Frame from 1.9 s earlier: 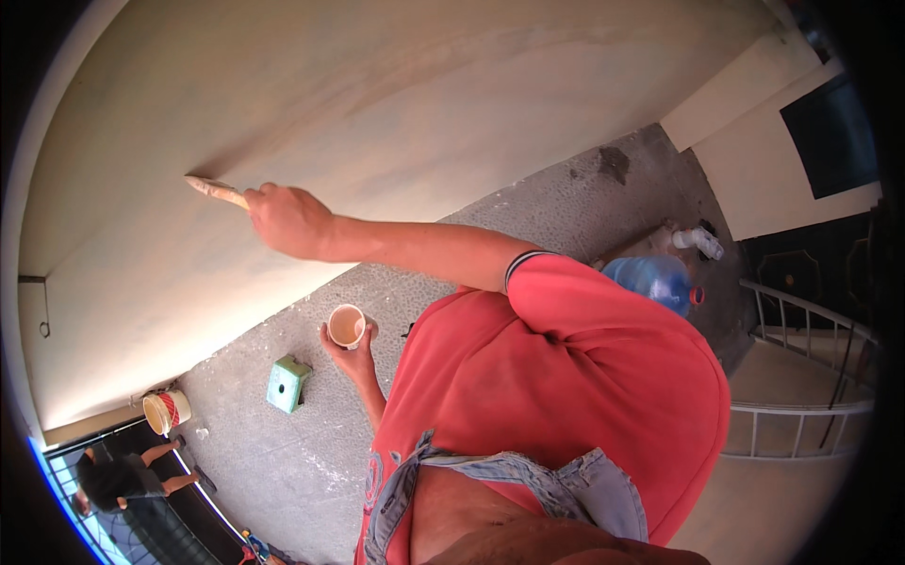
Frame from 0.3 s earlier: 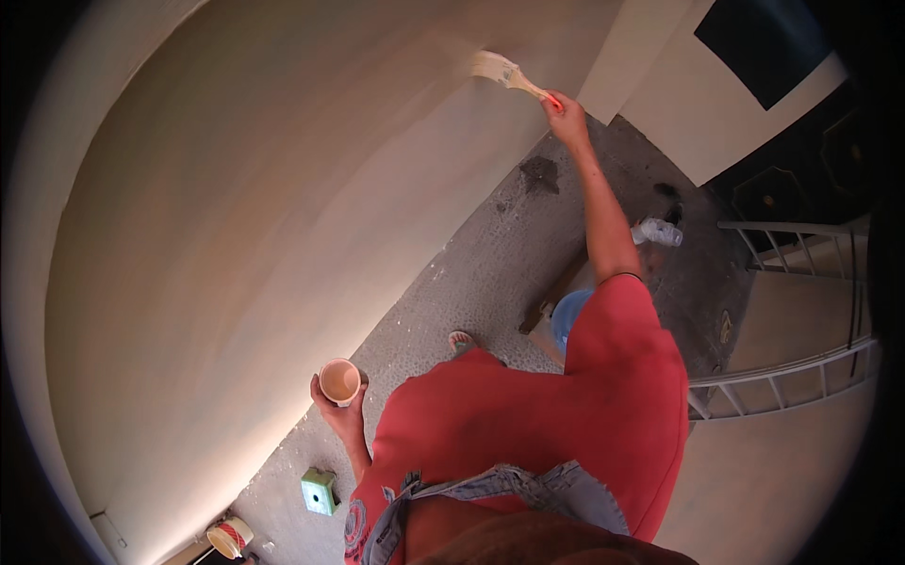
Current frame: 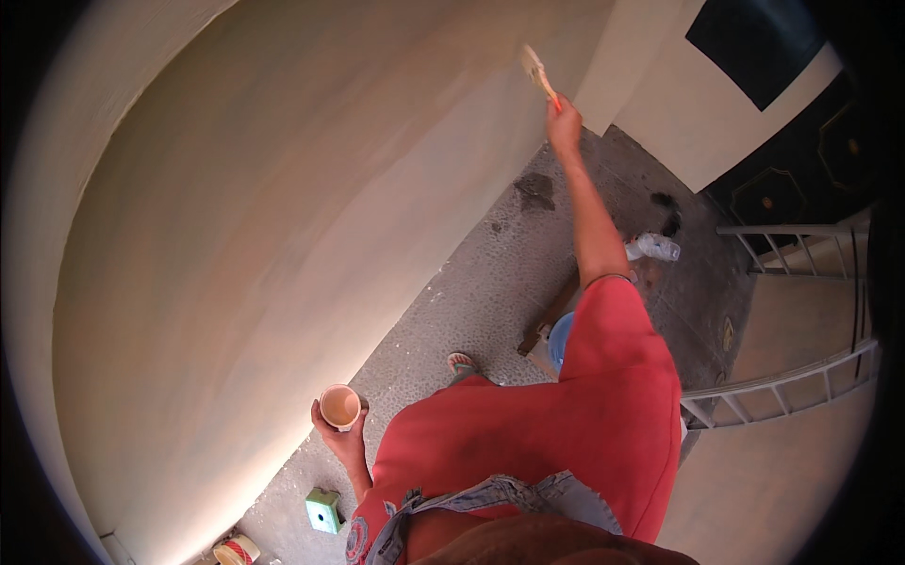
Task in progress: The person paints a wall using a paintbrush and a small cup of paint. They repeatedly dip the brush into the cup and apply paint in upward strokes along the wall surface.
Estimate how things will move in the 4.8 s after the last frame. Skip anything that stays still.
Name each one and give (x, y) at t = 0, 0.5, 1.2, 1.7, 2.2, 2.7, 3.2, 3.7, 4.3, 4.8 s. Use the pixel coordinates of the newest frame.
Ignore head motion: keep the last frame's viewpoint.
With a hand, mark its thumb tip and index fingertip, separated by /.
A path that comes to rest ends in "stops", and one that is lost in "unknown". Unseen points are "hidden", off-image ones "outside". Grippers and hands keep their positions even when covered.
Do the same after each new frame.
wooden paintbrush with orange handle tip: (542, 78) (443, 140) (263, 352) (224, 439) (281, 329) (424, 170) (498, 110) (450, 135) (276, 363) (304, 453)
small plastic paint cup: (341, 405) (334, 407) (303, 452) (306, 460) (315, 446) (325, 430) (341, 420) (339, 443) (307, 471) (301, 453)
left hand: (364, 410)/(315, 401) (358, 413)/(310, 399) (322, 460)/(283, 443) (326, 467)/(286, 453) unknown
right hand: (548, 97)/(553, 92) (445, 171)/(453, 154) (285, 390)/(286, 370) (260, 461)/(249, 445) (316, 339)/(313, 324) (452, 185)/(456, 174) (523, 127)/(526, 121) (453, 164)/(459, 156) (300, 390)/(300, 372) (316, 448)/(316, 432)

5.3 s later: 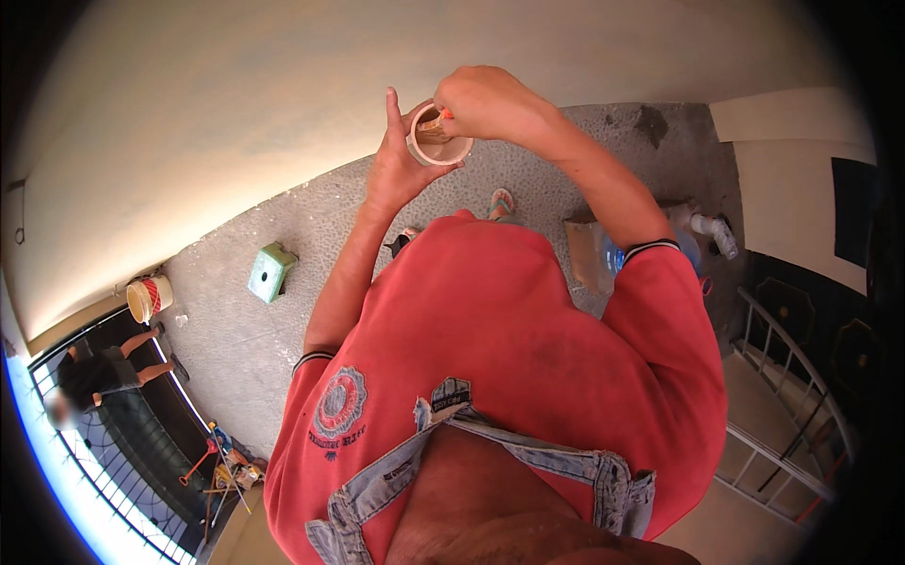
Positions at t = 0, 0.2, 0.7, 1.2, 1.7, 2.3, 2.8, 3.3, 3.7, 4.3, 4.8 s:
wooden paintbrush with orange handle tip: (438, 126) (448, 127) (502, 97) outside outside (728, 37) (734, 32) outside outside (265, 65) (687, 36)
small plastic paint cup: (428, 136) (442, 140) (442, 111) outside (468, 30) (462, 90) (451, 110) (432, 124) (344, 171) (261, 230) (276, 219)
right hand: (455, 122)/(466, 117) (472, 122)/(483, 117) (542, 94)/(545, 89) (597, 17)/(590, 14) (677, 27)/(681, 21) (738, 59)/(740, 58) (727, 40)/(728, 41) (618, 20)/(629, 13) (464, 31)/(484, 12) (277, 113)/(286, 86) (674, 51)/(678, 56)

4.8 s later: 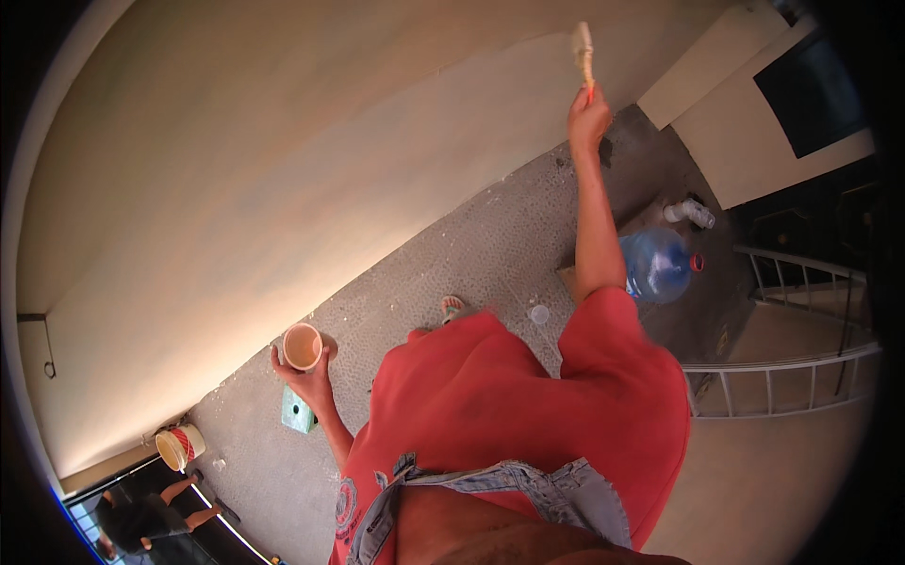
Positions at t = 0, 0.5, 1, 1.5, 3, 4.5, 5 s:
wooden paintbrush with orange handle tip: (587, 65) (561, 45) (321, 166) (287, 219) (650, 54) (232, 258) (437, 65)
small plastic paint cup: (304, 346) (309, 348) (284, 337) (281, 344) (344, 271) (279, 349) (300, 334)
left hand: (327, 348)/(272, 347) (332, 350)/(277, 349) (306, 342)/(255, 331) (302, 349)/(252, 338) (370, 276)/(307, 266) (301, 353)/(251, 348) (324, 336)/(270, 332)
right hand: (582, 84)/(587, 85) (551, 67)/(554, 66) (333, 218)/(340, 191) (322, 235)/(317, 218) (652, 66)/(655, 69) (263, 277)/(261, 264) (473, 76)/(476, 72)

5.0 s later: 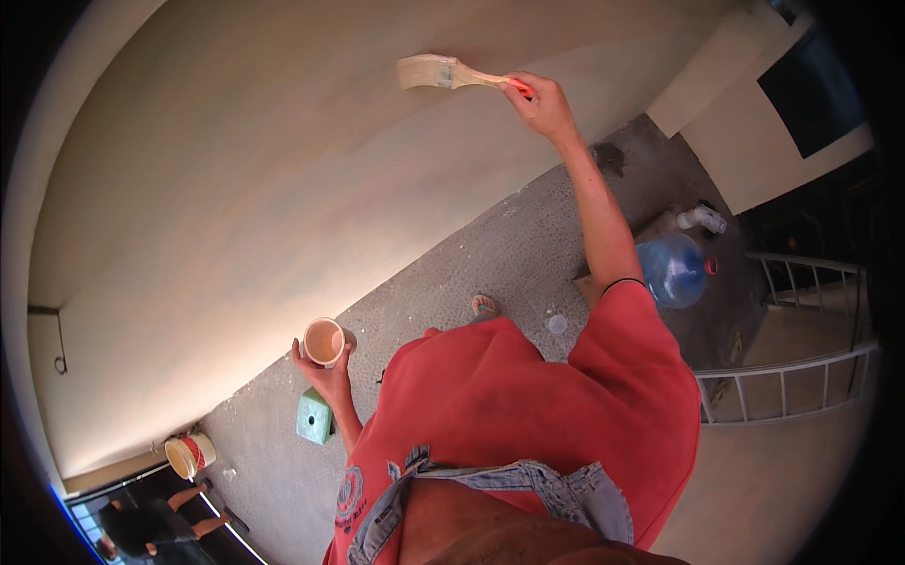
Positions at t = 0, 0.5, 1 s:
wooden paintbrush with orange handle tip: (464, 75) (586, 38) (655, 10)
small plastic paint cup: (325, 342) (358, 298) (366, 294)
left hand: (349, 344)/(294, 340) (382, 303)/(323, 293) (392, 300)/(333, 288)
right hand: (500, 86)/(501, 82) (611, 52)/(612, 51) (655, 20)/(659, 23)

